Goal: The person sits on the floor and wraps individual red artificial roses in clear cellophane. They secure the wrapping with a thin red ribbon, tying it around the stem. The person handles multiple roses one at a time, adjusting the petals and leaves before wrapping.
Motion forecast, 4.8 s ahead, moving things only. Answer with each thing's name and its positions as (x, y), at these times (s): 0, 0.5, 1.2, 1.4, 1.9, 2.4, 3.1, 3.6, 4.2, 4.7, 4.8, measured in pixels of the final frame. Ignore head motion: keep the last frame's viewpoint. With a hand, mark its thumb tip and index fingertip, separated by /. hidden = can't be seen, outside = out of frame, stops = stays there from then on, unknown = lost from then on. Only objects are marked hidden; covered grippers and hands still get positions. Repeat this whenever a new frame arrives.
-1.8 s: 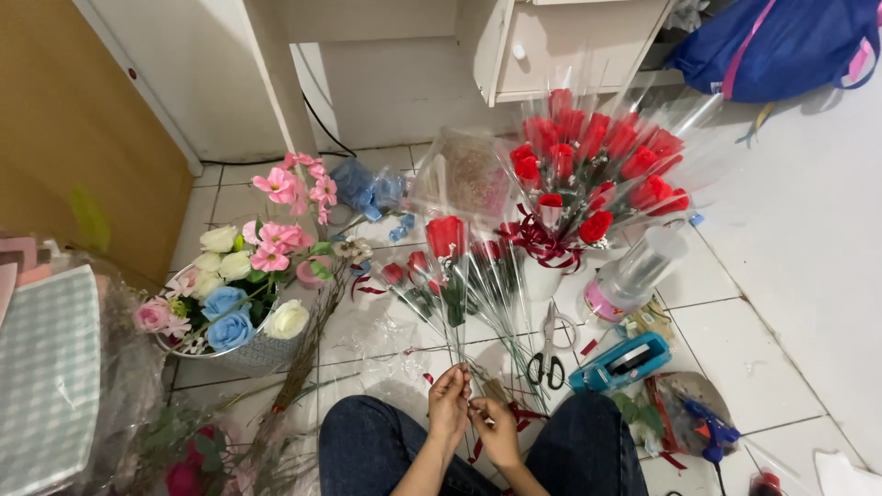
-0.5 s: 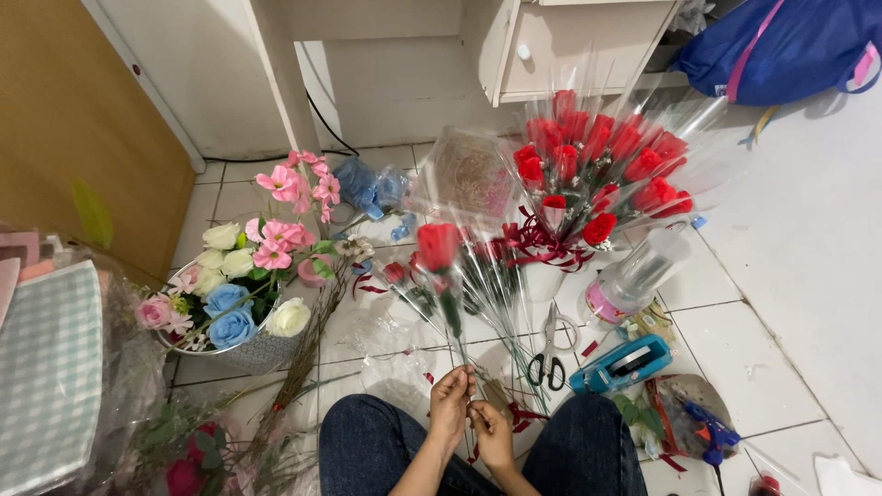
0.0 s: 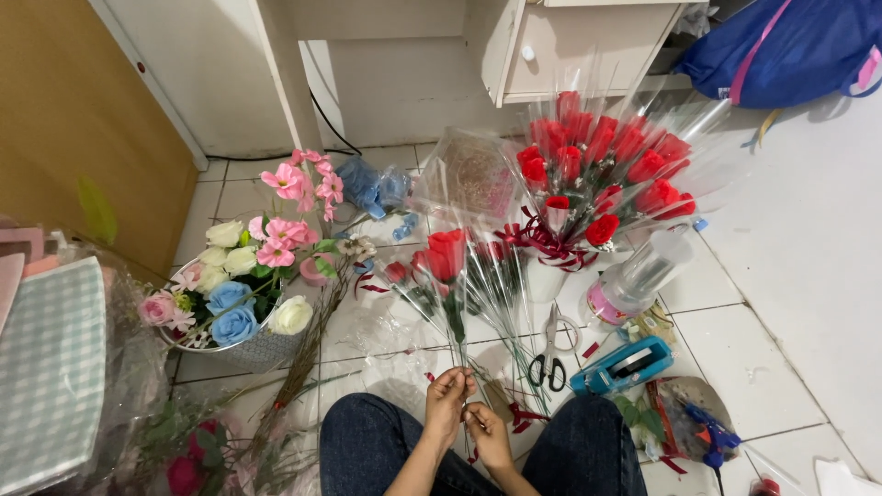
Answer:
red rose in clear cellophane sleeve: (451, 289) (461, 291) (480, 310) (479, 308) (481, 312) (477, 307) (465, 304) (469, 304) (471, 314) (471, 304) (467, 302)
left hand: (463, 375)/(467, 368) (466, 380)/(469, 375) (468, 388)/(472, 379) (470, 389)/(472, 380) (473, 392)/(476, 384) (472, 393)/(473, 384) (471, 392)/(473, 383) (474, 397)/(483, 395) (473, 401)/(482, 403) (463, 391)/(471, 386) (440, 370)/(442, 358)
right hand: (465, 413)/(461, 415) (489, 291)/(490, 258) (467, 265)/(455, 251) (471, 260)/(469, 247) (483, 274)/(462, 270) (480, 250)/(460, 236) (450, 310)/(473, 257) (456, 311)/(467, 266) (463, 324)/(467, 276) (446, 355)/(451, 349) (450, 356)/(456, 354)

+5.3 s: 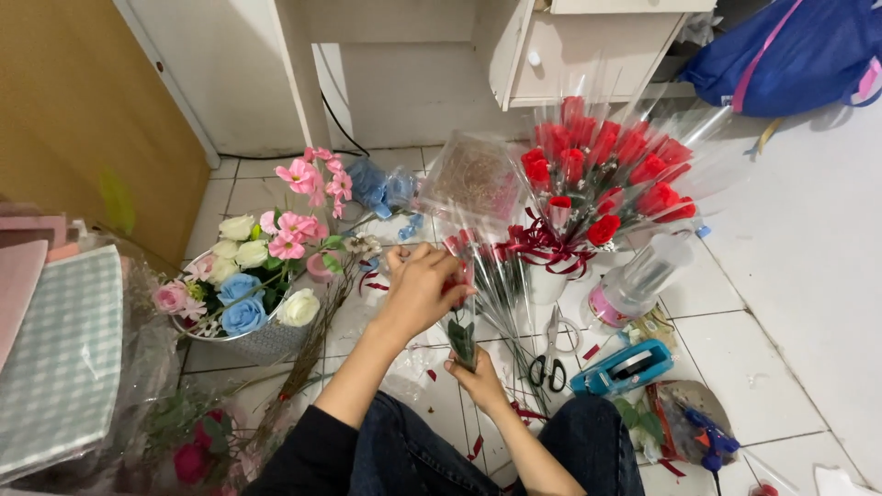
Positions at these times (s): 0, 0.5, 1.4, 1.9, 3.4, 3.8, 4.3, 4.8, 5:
red rose in clear cellophane sleeve: (459, 317) (456, 321) (469, 305) (477, 305) (475, 304) (471, 293) stops
left hand: (478, 296)/(453, 288) (477, 287)/(458, 293) (473, 400)/(449, 359) (489, 303)/(471, 262) (491, 390)/(474, 358) (480, 376)/(480, 362) (469, 365)/(478, 363) (481, 374)/(483, 357) (476, 368)/(480, 357)
right hand: (444, 363)/(454, 362) (438, 366)/(455, 360) (448, 342)/(454, 347) (460, 342)/(464, 345) (456, 338)/(460, 338) (454, 333)/(458, 327) (453, 330)/(453, 320) stops

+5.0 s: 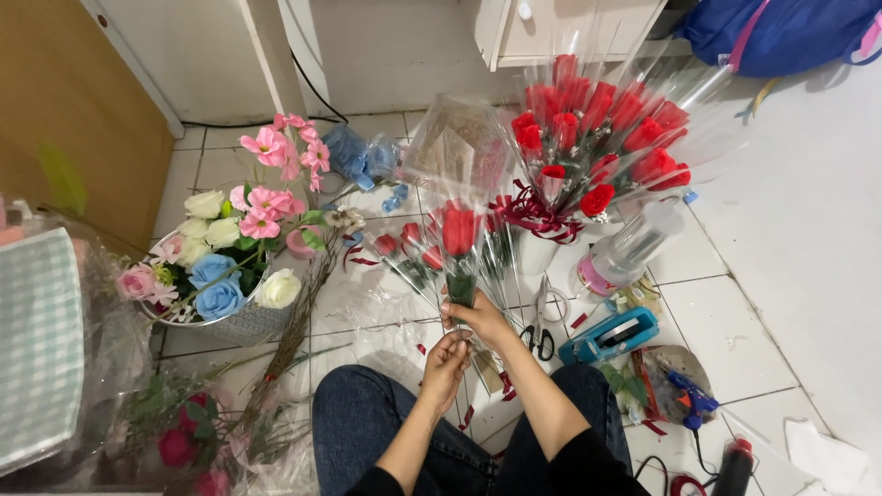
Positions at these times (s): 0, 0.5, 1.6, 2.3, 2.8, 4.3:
red rose in clear cellophane sleeve: (459, 262) (461, 267) (488, 291) (480, 278) (419, 265) (467, 301)
left hand: (466, 343)/(470, 332) (458, 342)/(462, 332) (470, 356)/(484, 365) (488, 354)/(492, 336) (457, 308)/(455, 314) (436, 375)/(436, 387)
right hand: (440, 307)/(440, 296) (484, 240)/(504, 210) (488, 221)/(497, 227) (459, 302)/(458, 280) (460, 362)/(459, 346) (480, 218)/(483, 237)

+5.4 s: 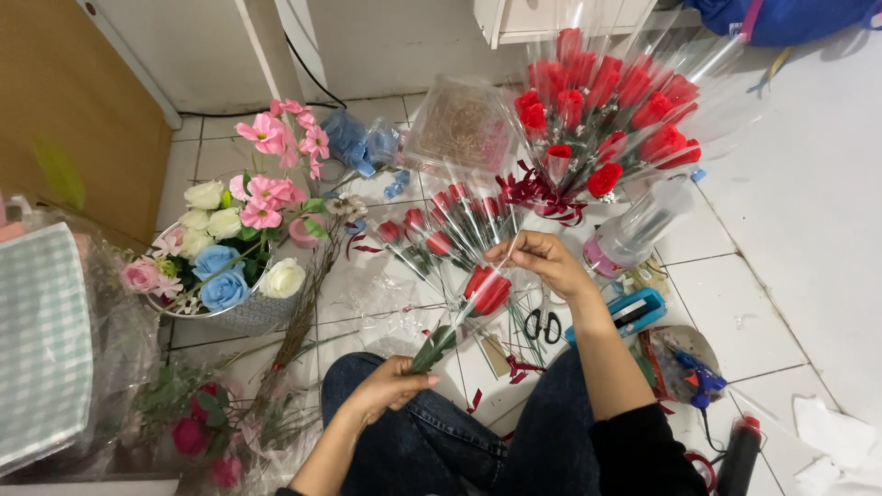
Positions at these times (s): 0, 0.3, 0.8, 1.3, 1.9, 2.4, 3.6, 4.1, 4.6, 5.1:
red rose in clear cellophane sleeve: (469, 311) (472, 311) (451, 295) (475, 290) (475, 302) (474, 291) (489, 276) (471, 284) (461, 314) (465, 331)
left hand: (438, 382)/(413, 386) (436, 380)/(418, 389) (418, 354)/(407, 360) (421, 345)/(418, 330) (455, 372)/(444, 383) (433, 329)/(457, 360) (441, 342)/(431, 332) (449, 359)/(440, 338) (420, 366)/(406, 364) (439, 408)/(417, 412)
right hand: (511, 256)/(504, 259) (514, 256)/(508, 262) (529, 245)/(526, 237) (468, 284)/(479, 268) (471, 303)/(466, 285) (449, 302)/(467, 277) (465, 280)/(484, 262) (448, 291)/(467, 265) (484, 251)/(492, 264) (488, 274)/(478, 282)

